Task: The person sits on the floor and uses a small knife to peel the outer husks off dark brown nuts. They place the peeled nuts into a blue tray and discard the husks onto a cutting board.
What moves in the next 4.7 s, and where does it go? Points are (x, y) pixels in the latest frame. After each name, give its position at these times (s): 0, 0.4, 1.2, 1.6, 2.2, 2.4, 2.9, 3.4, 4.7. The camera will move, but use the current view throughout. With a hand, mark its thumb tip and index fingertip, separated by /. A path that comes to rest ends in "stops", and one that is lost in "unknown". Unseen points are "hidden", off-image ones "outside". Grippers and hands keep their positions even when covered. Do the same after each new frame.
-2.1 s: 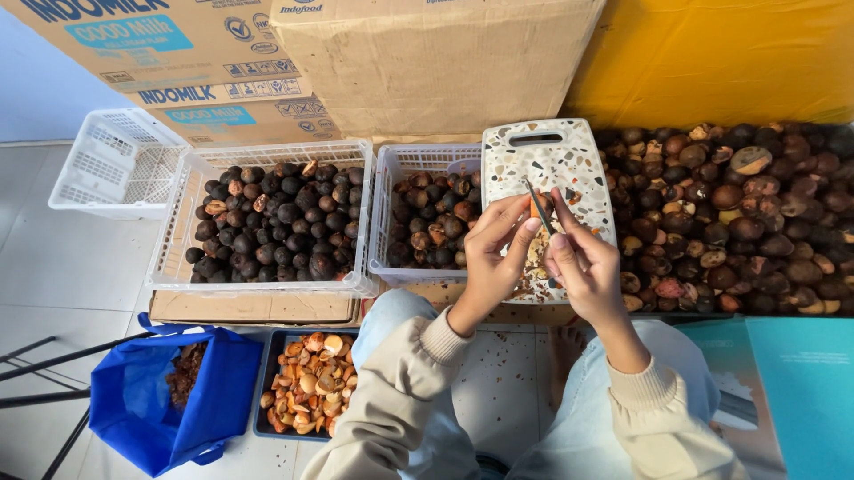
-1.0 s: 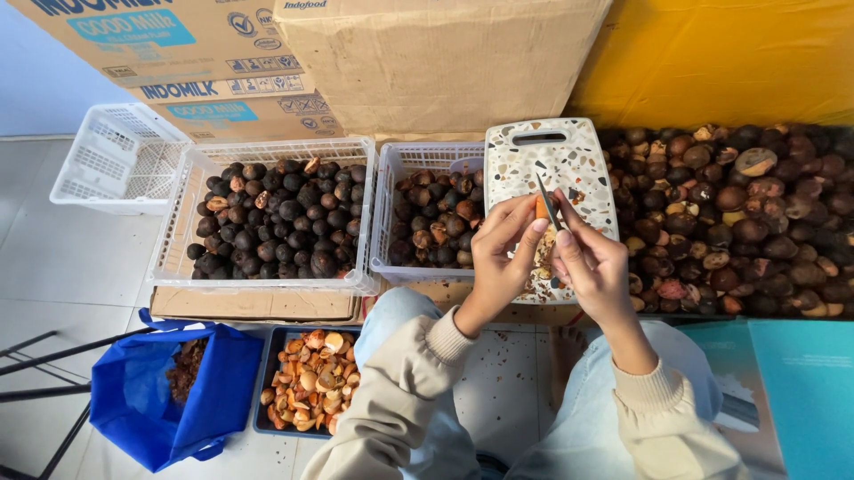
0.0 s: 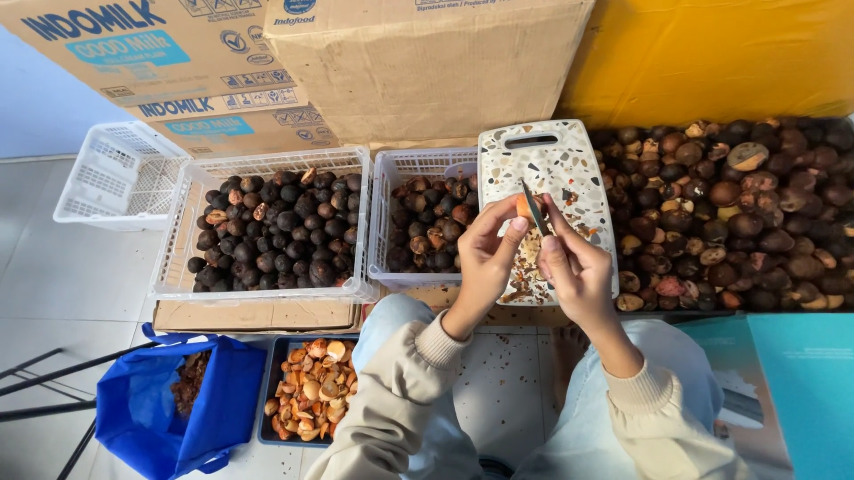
right hand: (550, 241)/(541, 206) (563, 229)/(537, 239) (536, 244)/(544, 204) (542, 236)/(545, 203) (536, 240)/(537, 203) (546, 234)/(540, 200) (536, 240)/(535, 204) (540, 233)/(541, 203) (540, 237)/(540, 198)

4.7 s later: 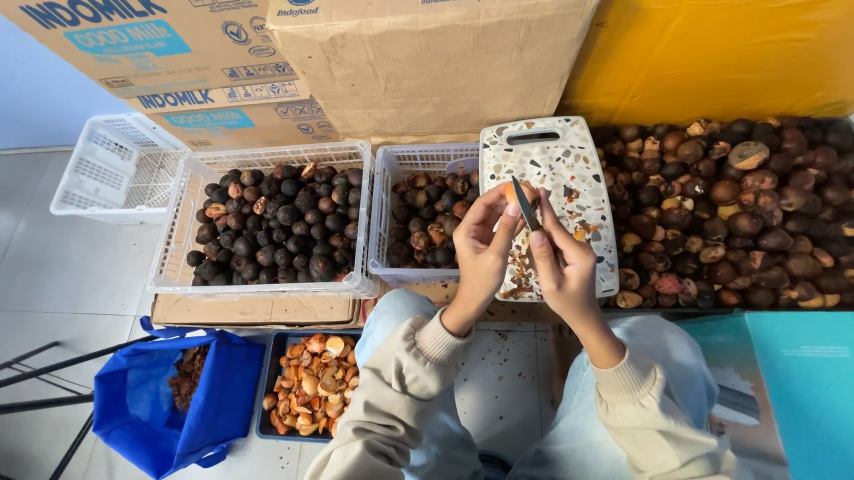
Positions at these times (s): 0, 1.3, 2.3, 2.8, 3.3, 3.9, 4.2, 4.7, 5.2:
small teal knife: (534, 227) (541, 217) (581, 208) (587, 219) (550, 224) (553, 223) (551, 231) (563, 224) (550, 233)
partly peeled orange-brown nut: (518, 195) (519, 199) (544, 209) (547, 215) (533, 209) (535, 215) (536, 208) (543, 220) (534, 208)
left hand: (517, 203)/(512, 179) (520, 207)/(517, 185) (558, 223)/(539, 215) (552, 226)/(556, 207) (538, 216)/(540, 195) (541, 226)/(541, 212) (531, 220)/(539, 212) (543, 231)/(549, 215) (532, 221)/(538, 219)
right hand: (540, 236)/(540, 197) (548, 229)/(543, 202) (561, 205)/(552, 213) (558, 222)/(561, 205) (552, 232)/(549, 191) (552, 234)/(545, 202) (554, 240)/(548, 195) (569, 230)/(553, 206) (552, 245)/(548, 200)

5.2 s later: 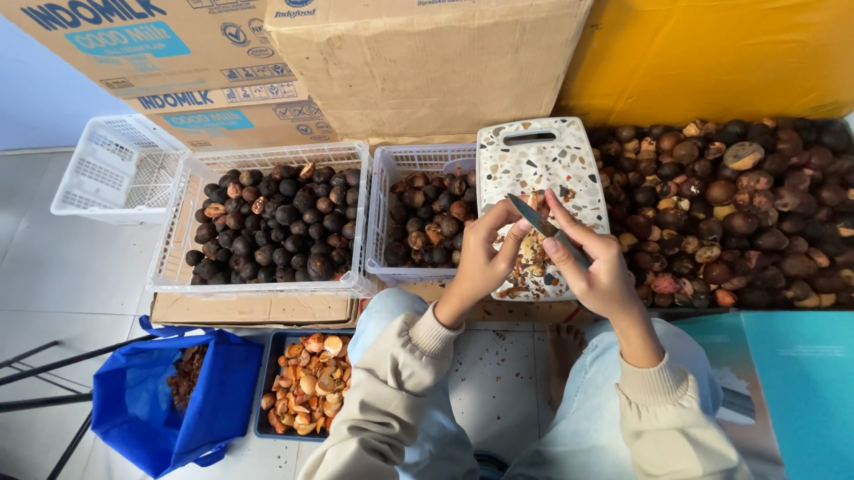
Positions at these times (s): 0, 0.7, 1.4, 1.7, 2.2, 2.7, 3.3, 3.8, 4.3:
small teal knife: (550, 231) (561, 216) (544, 213) (583, 217) (591, 220) (567, 232) (536, 244) stops
partly peeled orange-brown nut: (534, 207) (538, 199) (525, 198) (525, 205) (532, 235) (518, 233) hidden hidden hidden
left hand: (532, 219)/(538, 217) (532, 207)/(541, 194) (527, 205)/(528, 185) (532, 210)/(523, 197) (532, 242)/(532, 230) (523, 235)/(515, 227) (522, 233)/(518, 233) (519, 235)/(519, 237) (519, 238)/(524, 237)
right hand: (552, 243)/(548, 198) (564, 221)/(558, 185) (545, 223)/(541, 197) (561, 207)/(559, 205) (564, 223)/(566, 224) (554, 228)/(553, 238) (541, 248)/(539, 269) (532, 249)/(543, 264) (531, 249)/(545, 261)

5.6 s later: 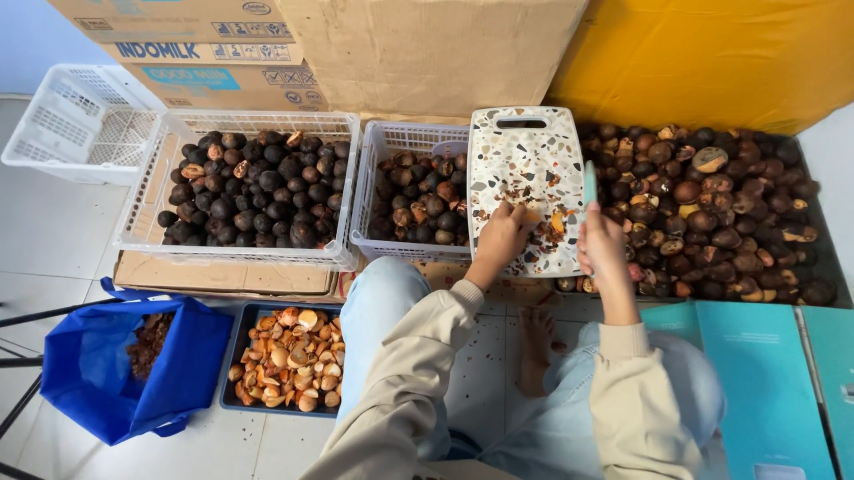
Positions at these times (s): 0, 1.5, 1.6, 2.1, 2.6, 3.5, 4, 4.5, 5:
small teal knife: (590, 203) (585, 179) (578, 188) hidden hidden (645, 167) (682, 139) (624, 214) (607, 223)
orange nut with brown husk patch: hidden hidden hidden hidden hidden (615, 157) (632, 138) (591, 201) (568, 208)
left hand: (530, 231)/(524, 217) (260, 356)/(257, 370) (268, 365)/(267, 380) (288, 340)/(283, 338) (289, 336)/(285, 334) (305, 268)/(304, 251) (580, 208)/(577, 194) (601, 197)/(601, 170) (577, 215)/(570, 186)
right hand: (592, 203)/(581, 234) (576, 188)/(581, 194) (575, 196)/(575, 200) (586, 193)/(579, 202) (588, 195)/(581, 200) (624, 158)/(623, 171) (631, 133)/(646, 134) (594, 213)/(597, 219) (589, 237)/(591, 214)

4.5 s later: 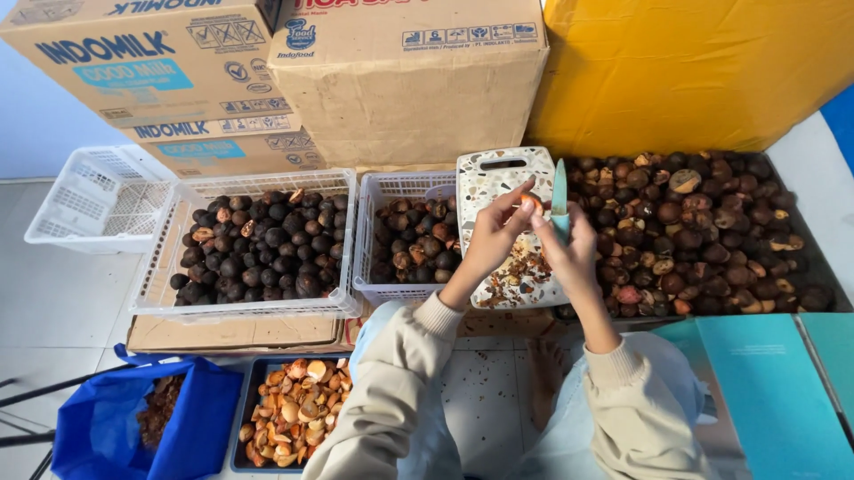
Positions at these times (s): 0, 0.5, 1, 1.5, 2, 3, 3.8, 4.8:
small teal knife: (560, 213) (547, 222) (525, 225) (526, 219) (529, 215) (534, 223) (532, 228) (530, 221)
orange nut with brown husk patch: (532, 205) (513, 213) stops
left hand: (539, 201)/(539, 180) (521, 217)/(514, 195) (514, 216)/(510, 199) (516, 213)/(513, 195) stops
right hand: (535, 214)/(541, 220) (533, 235)/(534, 216) (528, 232)/(529, 193) (522, 231)/(520, 196) (531, 231)/(534, 206) (537, 232)/(528, 201) (539, 237)/(527, 205) (534, 229)/(521, 212)

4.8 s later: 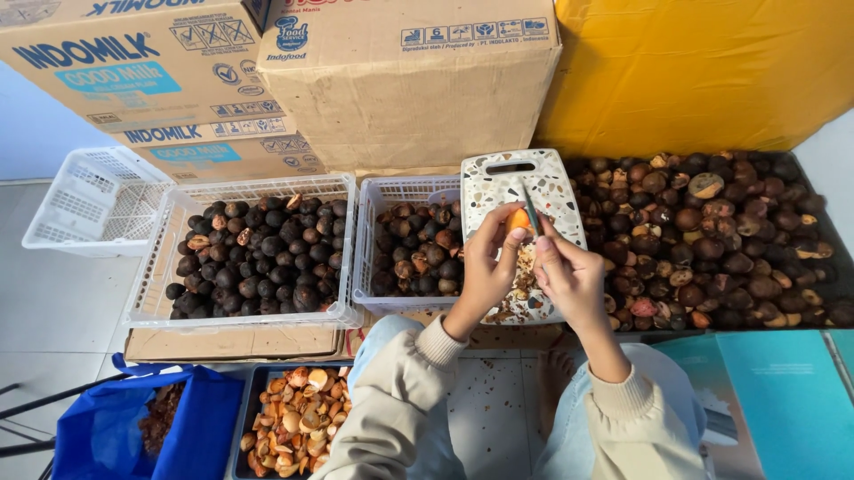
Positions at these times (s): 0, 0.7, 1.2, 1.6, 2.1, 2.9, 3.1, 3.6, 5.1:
small teal knife: (538, 231) (533, 237) (540, 232) (555, 240) (537, 237) (533, 238) (531, 239) (547, 242) (531, 246)
right hand: (542, 240)/(528, 221) (540, 248)/(538, 213) (542, 246)/(537, 222) (563, 230)/(542, 268) (543, 252)/(546, 213) (540, 252)/(540, 219) (536, 253)/(538, 221) (553, 237)/(530, 263) (538, 257)/(541, 212)

